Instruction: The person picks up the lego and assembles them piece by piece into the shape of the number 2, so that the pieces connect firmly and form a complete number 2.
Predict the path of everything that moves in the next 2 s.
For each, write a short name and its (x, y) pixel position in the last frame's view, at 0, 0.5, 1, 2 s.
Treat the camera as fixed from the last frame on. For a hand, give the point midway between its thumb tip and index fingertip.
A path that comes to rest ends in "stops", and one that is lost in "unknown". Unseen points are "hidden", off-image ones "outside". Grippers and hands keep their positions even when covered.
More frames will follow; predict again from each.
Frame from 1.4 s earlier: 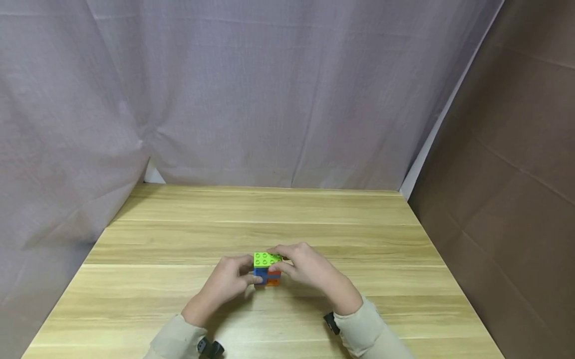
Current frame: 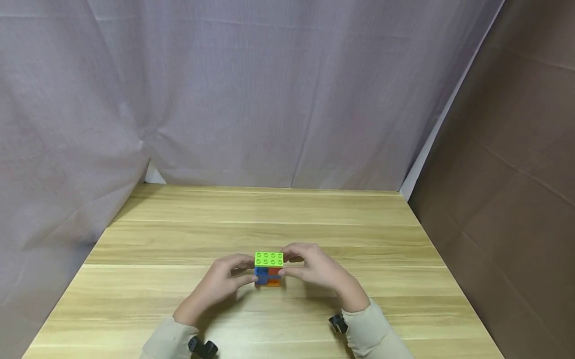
left hand: (268, 269) (268, 268) (271, 262) (273, 256)
right hand: (288, 264) (290, 261) (292, 248) (292, 241)

